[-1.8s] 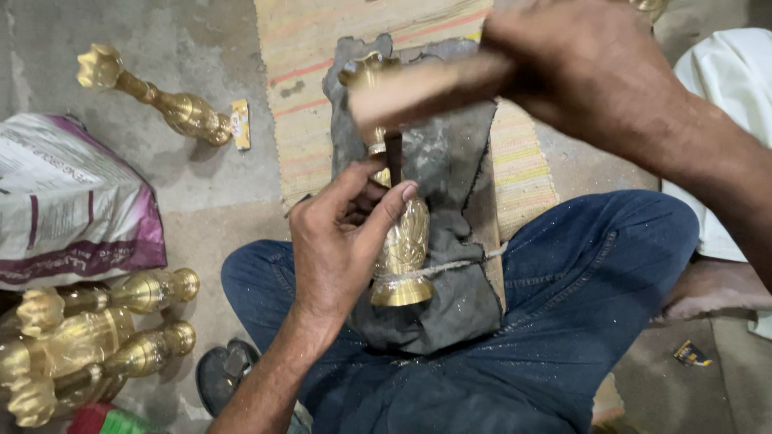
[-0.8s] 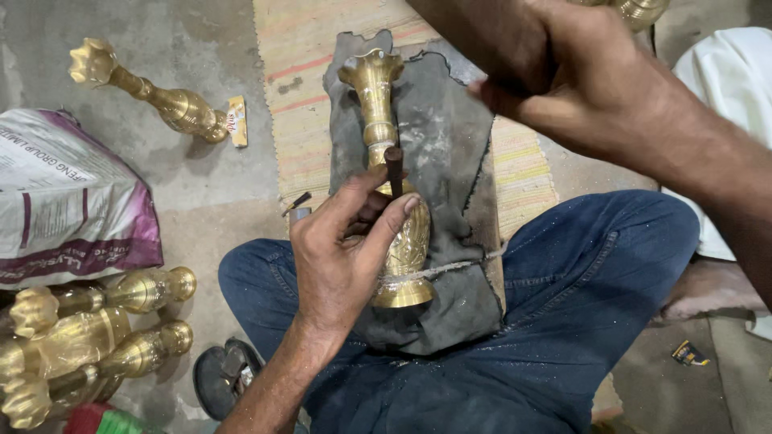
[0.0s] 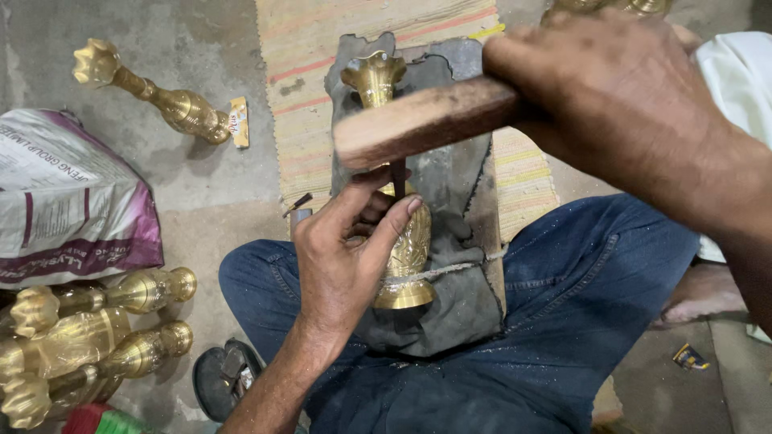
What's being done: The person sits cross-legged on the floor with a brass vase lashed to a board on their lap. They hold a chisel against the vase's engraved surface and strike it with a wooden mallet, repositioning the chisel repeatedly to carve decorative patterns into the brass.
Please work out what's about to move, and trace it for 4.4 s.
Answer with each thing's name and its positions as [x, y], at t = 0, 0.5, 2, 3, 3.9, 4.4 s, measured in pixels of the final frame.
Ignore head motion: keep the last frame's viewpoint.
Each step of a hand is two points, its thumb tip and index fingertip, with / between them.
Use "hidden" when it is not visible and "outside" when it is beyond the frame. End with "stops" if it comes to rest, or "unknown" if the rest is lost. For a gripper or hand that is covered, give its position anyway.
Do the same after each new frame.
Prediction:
wooden mallet: [446, 117] [447, 84] [515, 152] [531, 150] [586, 186] [537, 181]
metal chisel: [399, 184] [400, 181] [433, 174] [449, 175] [463, 191] [462, 198]
left hand: [413, 205]/[396, 176] [415, 208]/[396, 182] [436, 198]/[433, 159] [447, 201]/[446, 165] [456, 218]/[465, 178] [454, 225]/[467, 183]
right hand: [505, 109]/[519, 72] [502, 117]/[508, 69] [521, 181]/[528, 141] [553, 187]/[566, 163] [543, 185]/[569, 192] [542, 208]/[562, 187]

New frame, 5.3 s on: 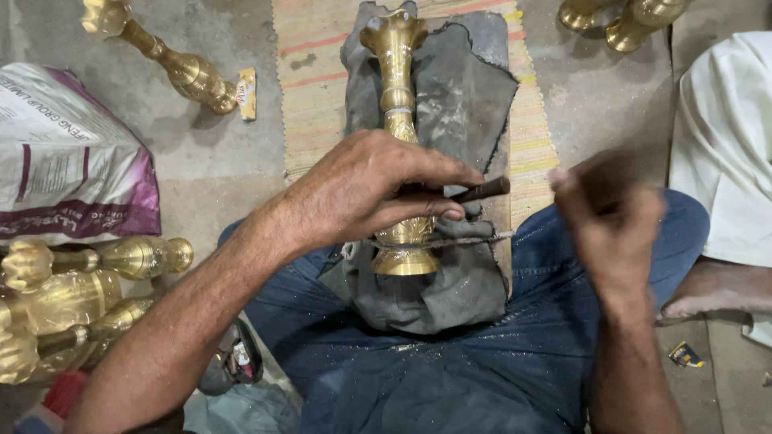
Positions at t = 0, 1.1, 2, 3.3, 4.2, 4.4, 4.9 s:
wooden mallet: [615, 175] [678, 183] [576, 201] [386, 92] [367, 64] [345, 53] [392, 124]
metal chisel: [473, 193] [465, 206] [453, 207] [379, 181] [370, 185] [373, 192] [381, 202]
left hand: [451, 222]/[474, 184] [436, 227]/[468, 196] [427, 221]/[462, 194] [403, 193]/[384, 172] [397, 199]/[376, 188] [400, 205]/[377, 194] [401, 207]/[376, 191]
right hand: [560, 181]/[570, 189] [583, 153]/[611, 157] [575, 175]/[599, 178] [460, 73]/[454, 37] [431, 77]/[439, 47] [458, 81]/[459, 46] [469, 82]/[474, 46]

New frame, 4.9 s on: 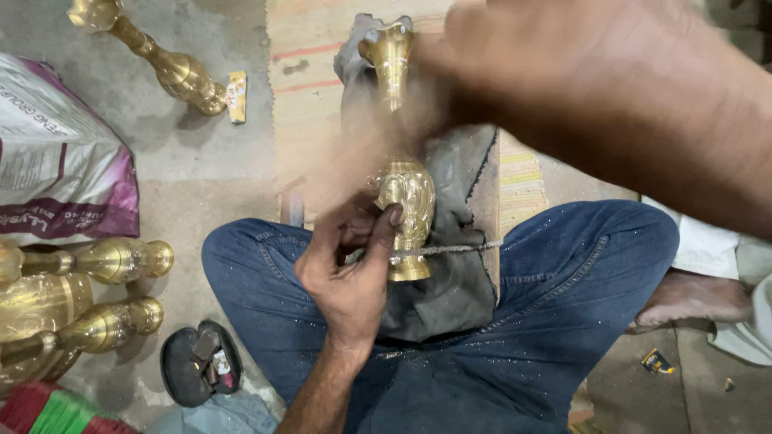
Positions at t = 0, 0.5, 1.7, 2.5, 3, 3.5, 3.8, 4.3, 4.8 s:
wooden mallet: [386, 133] [412, 164] [393, 130] [413, 136] [498, 116] [631, 125] [668, 117] [653, 123] [626, 122]
metal chisel: [370, 209] hidden [371, 234] [306, 206] [418, 192] [439, 181] [446, 179] [443, 179] [439, 185]
left hand: [391, 215]/[366, 198] [395, 215]/[373, 204] [400, 233]/[377, 215] [316, 205]/[299, 192] [421, 211]/[425, 173] [434, 211]/[440, 168] [439, 207]/[444, 167] [435, 207]/[439, 168] [427, 215]/[436, 176]
right hand: [462, 95]/[468, 61] [481, 123]/[460, 72] [470, 145]/[472, 88] [404, 204]/[421, 132] [476, 170]/[509, 143] [563, 146]/[591, 125] [562, 151]/[583, 144] [555, 170]/[564, 161] [536, 177]/[552, 164]

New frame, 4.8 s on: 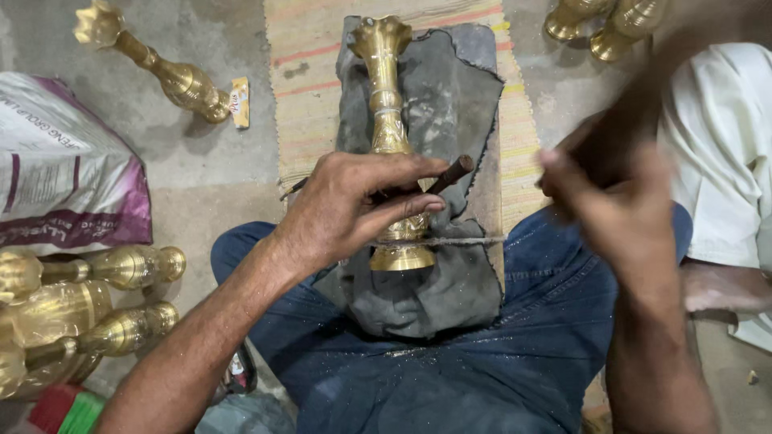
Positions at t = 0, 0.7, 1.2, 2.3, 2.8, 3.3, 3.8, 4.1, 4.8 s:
wooden mallet: [633, 108] [653, 94] [593, 127] [549, 114] [473, 131] [434, 132] [440, 132] [426, 128] [442, 119]
metal chisel: [443, 182] [435, 184] [433, 188] [420, 199] [379, 182] [358, 194] [350, 190] [340, 182] [352, 181]
left hand: [431, 212]/[439, 173] [424, 215]/[428, 175] [419, 219]/[428, 178] [409, 224]/[418, 182] [385, 201]/[379, 181] [370, 203]/[360, 186] [362, 198]/[353, 184] [350, 190]/[349, 181] [362, 187]/[355, 173]
right hand: [542, 169]/[558, 156] [553, 158]/[569, 139] [542, 165]/[561, 148] [536, 144]/[552, 135] [493, 148]/[508, 105] [424, 198]/[434, 115] [429, 205]/[433, 115] [421, 202]/[439, 118] [429, 190]/[438, 108]

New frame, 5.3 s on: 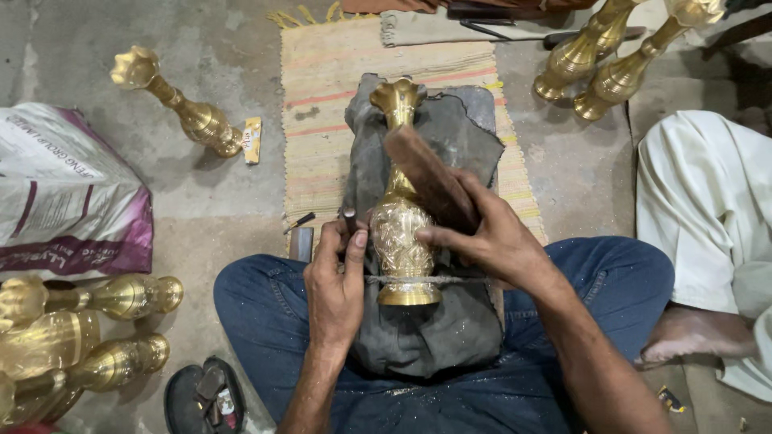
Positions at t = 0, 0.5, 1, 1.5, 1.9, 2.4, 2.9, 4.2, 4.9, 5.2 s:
wooden mallet: [434, 181] [470, 110] [439, 137] [493, 128] [510, 95] [455, 152] [459, 131] [460, 137] [448, 145] [459, 134]
metal chisel: [350, 224] [386, 190] [410, 201] [410, 201] [411, 199] [409, 200] [405, 193] [395, 184] [403, 191] [404, 188]
left hand: [362, 233]/[360, 226] [402, 212]/[393, 180] [415, 227]/[405, 193] [414, 230]/[405, 194] [415, 228]/[406, 192] [410, 222]/[401, 192] [409, 219]/[399, 185] stops
right hand: [426, 231]/[437, 177] [463, 167]/[484, 120] [469, 155]/[465, 108] [493, 132]/[514, 96] [487, 153]/[501, 135] [485, 163]/[499, 134] [489, 142]/[503, 112] [477, 153]/[496, 120] stops

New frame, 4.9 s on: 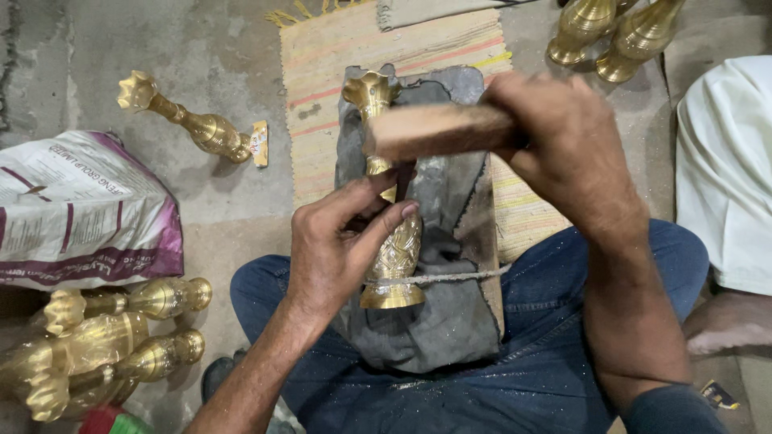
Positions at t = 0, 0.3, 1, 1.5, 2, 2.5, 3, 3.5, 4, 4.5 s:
wooden mallet: [449, 130] [458, 118] [471, 103] [464, 109] [457, 113] [506, 67] [485, 92] [499, 67] [463, 115] [452, 129]
right hand: [477, 131]/[496, 106] [477, 137]/[495, 103] [471, 139]/[485, 102] [478, 149]/[494, 110] [487, 131]/[492, 90] [478, 121]/[505, 75] [473, 130]/[493, 98] [477, 142]/[503, 118] [481, 148]/[499, 114] [480, 142]/[492, 104]

